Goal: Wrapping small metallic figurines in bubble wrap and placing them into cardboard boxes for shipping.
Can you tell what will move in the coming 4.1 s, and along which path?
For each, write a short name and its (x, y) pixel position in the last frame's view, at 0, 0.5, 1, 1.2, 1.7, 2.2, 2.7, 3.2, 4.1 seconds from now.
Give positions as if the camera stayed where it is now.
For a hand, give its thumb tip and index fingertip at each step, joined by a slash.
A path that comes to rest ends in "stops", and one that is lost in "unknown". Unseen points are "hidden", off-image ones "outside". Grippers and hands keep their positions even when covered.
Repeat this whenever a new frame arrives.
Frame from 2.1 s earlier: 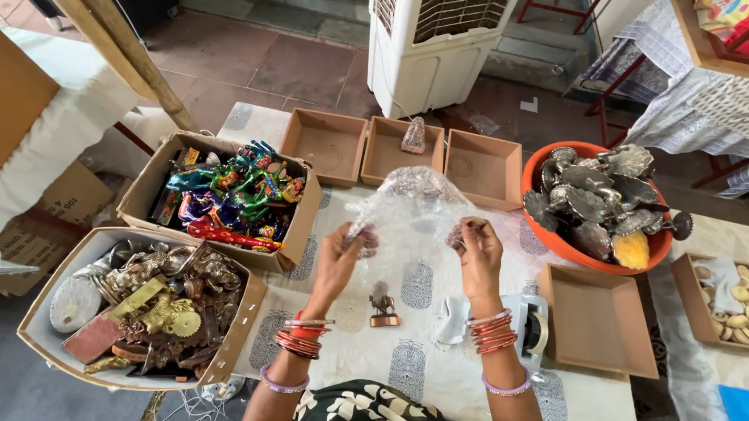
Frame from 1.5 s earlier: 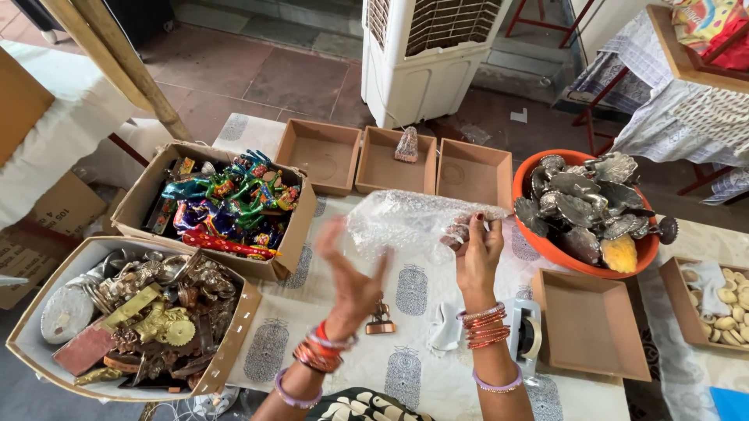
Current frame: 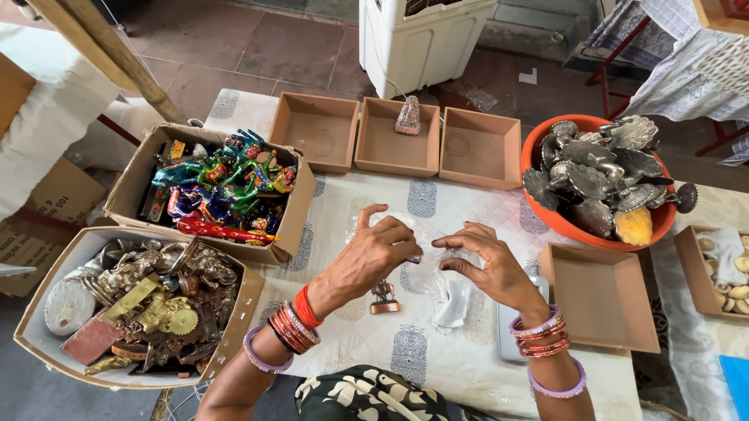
clear bubble wrap sheet: (421, 255) (434, 263) (424, 248) (415, 241) (414, 212) (428, 228) (423, 235) (423, 239) (431, 248)
left hand: (406, 258)/(417, 253) (392, 260)/(403, 258) (376, 244)/(373, 238) (372, 253)/(358, 237) (406, 222)/(418, 225) (391, 217)/(408, 202) (389, 224)/(414, 210) (393, 227)/(430, 213) (409, 233)/(451, 234)
right hand: (440, 270)/(435, 246) (470, 271)/(458, 254) (468, 249)/(472, 241) (463, 241)/(469, 224) (450, 275)/(443, 260) (496, 268)/(483, 261) (459, 271)/(462, 262) (455, 278)/(447, 270) (462, 273)/(449, 261)

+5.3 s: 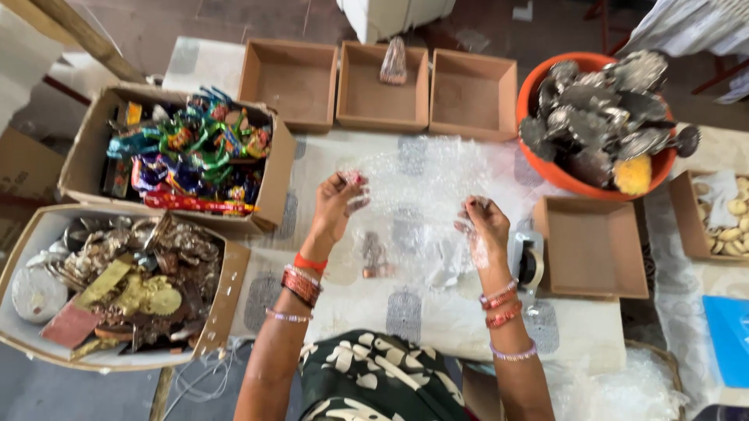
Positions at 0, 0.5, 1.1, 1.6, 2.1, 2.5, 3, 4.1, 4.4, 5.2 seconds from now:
clear bubble wrap sheet: (415, 199) (396, 203) (394, 206) (431, 236) (496, 332) (548, 390) outside hidden hidden hidden
clear bubble wrap piece: hidden hidden hidden hidden hidden hidden hidden outside outside (686, 355)
left hand: (357, 182)/(359, 178) (346, 187)/(343, 184) (343, 188)/(340, 182) (386, 247)/(393, 226) (458, 314)/(477, 304) (532, 376)/(548, 372) outside (522, 414)/(524, 410) outside (676, 373)/(678, 370)
right hand: (470, 203)/(470, 201) (445, 200)/(445, 204) (445, 207)/(446, 206) (463, 266)/(466, 263) (516, 369)/(520, 365) outside outside outside outside outside

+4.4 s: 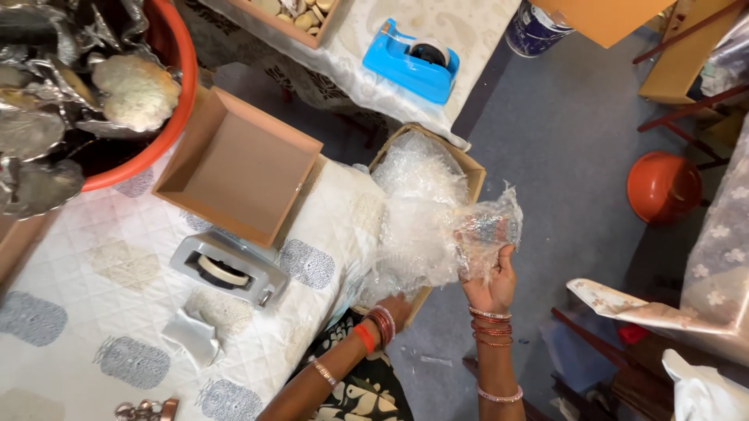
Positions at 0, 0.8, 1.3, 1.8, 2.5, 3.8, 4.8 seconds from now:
clear bubble wrap sheet: (487, 234) (404, 270) (452, 275) (505, 297) (446, 288) outside outside
clear bubble wrap piece: (415, 248) (320, 255) (286, 257) (393, 287) (388, 282) hidden hidden
left hand: (400, 319)/(402, 312) (321, 290)/(339, 258) (268, 280)/(273, 250) (397, 317)/(386, 295) (389, 314)/(388, 306) outside outside
right hand: (514, 245)/(493, 222) (408, 279)/(423, 252) (469, 278)/(479, 256) (512, 309)/(525, 291) (466, 294)/(458, 272) outside outside

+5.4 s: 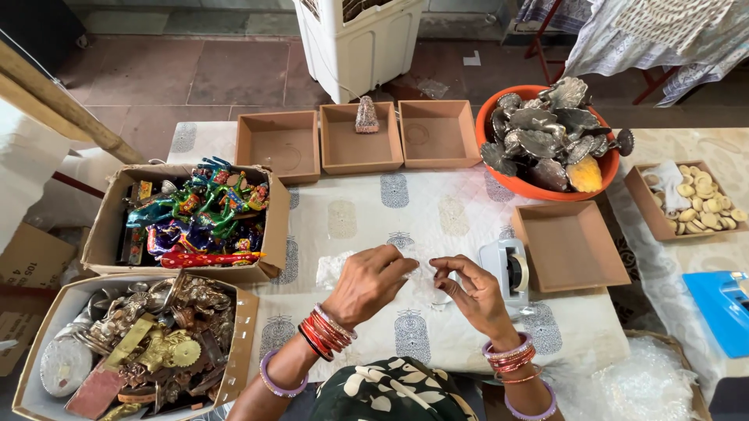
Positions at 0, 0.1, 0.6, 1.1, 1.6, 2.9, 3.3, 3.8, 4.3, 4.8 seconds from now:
clear bubble wrap sheet: (392, 272) (390, 272) (388, 259) (413, 291) (413, 294) (408, 275) (409, 275) (406, 275) (400, 284) (407, 280)
left hand: (400, 279)/(411, 263) (399, 278)/(412, 260) (391, 275)/(406, 254) (387, 292)/(390, 240) (427, 265)/(431, 258) (383, 240)/(385, 249) (390, 240)/(397, 244) (386, 241)/(393, 245) (395, 254)/(405, 256) (398, 271)/(403, 237)
right hand: (437, 287)/(432, 264) (430, 291)/(427, 263) (425, 284)/(432, 276) (443, 271)/(452, 260) (445, 271)/(443, 256) (486, 285)/(485, 280) (536, 348)/(534, 348) (503, 351)/(506, 356) (515, 317)/(518, 309) (436, 263)/(432, 262)

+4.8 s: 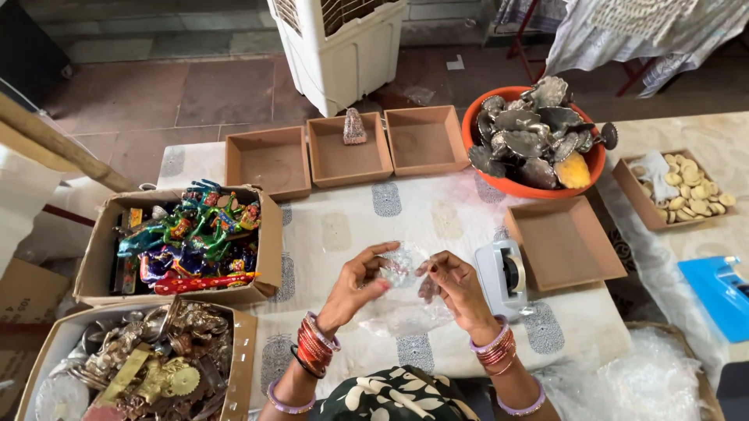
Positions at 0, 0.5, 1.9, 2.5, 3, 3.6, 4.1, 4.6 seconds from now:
clear bubble wrap sheet: (404, 290) (416, 277) (414, 268) (411, 269) (424, 276) (417, 276) (417, 274) (420, 265)
left hand: (394, 281)/(397, 246) (386, 249)/(385, 250) (421, 273)/(411, 240) (418, 270)/(410, 247) (432, 284)/(431, 258) (420, 267)/(417, 261) (403, 257)/(401, 250) (382, 241)/(407, 230)
right hand: (432, 270)/(428, 269) (457, 317)/(450, 234) (452, 293)/(457, 267) (437, 279)/(441, 269) (455, 268)/(457, 262) (455, 274)/(457, 254) (486, 263)/(461, 246) (459, 260)/(454, 257)

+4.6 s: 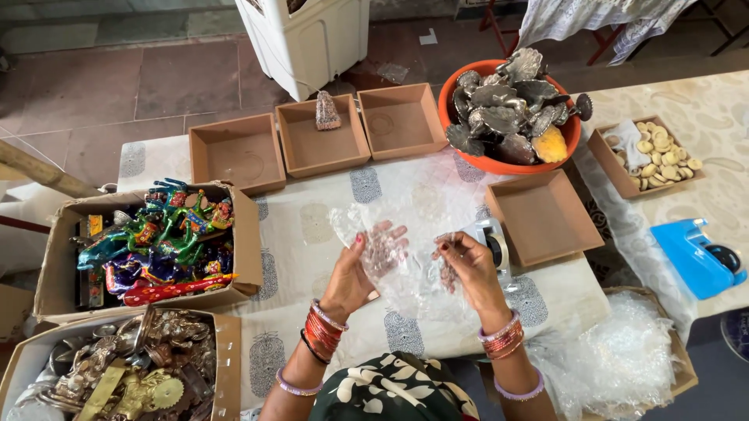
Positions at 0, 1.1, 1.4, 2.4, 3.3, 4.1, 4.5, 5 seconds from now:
clear bubble wrap sheet: (404, 257) (423, 265) (423, 264) (394, 269) (386, 264) (400, 276) (399, 278) (410, 267)
left hand: (363, 236)/(388, 222) (376, 254)/(383, 249) (374, 252)/(381, 241) (408, 272)/(418, 262) (413, 263)/(416, 267) (426, 285)/(425, 272) (424, 292)/(415, 267) (429, 292)/(413, 247)
right hand: (443, 249)/(438, 246) (472, 235)/(469, 231) (472, 235)/(469, 231) (424, 275)/(433, 264) (428, 281)/(431, 275) (441, 285)/(446, 277) (446, 286)/(443, 281) (436, 288)/(437, 278)

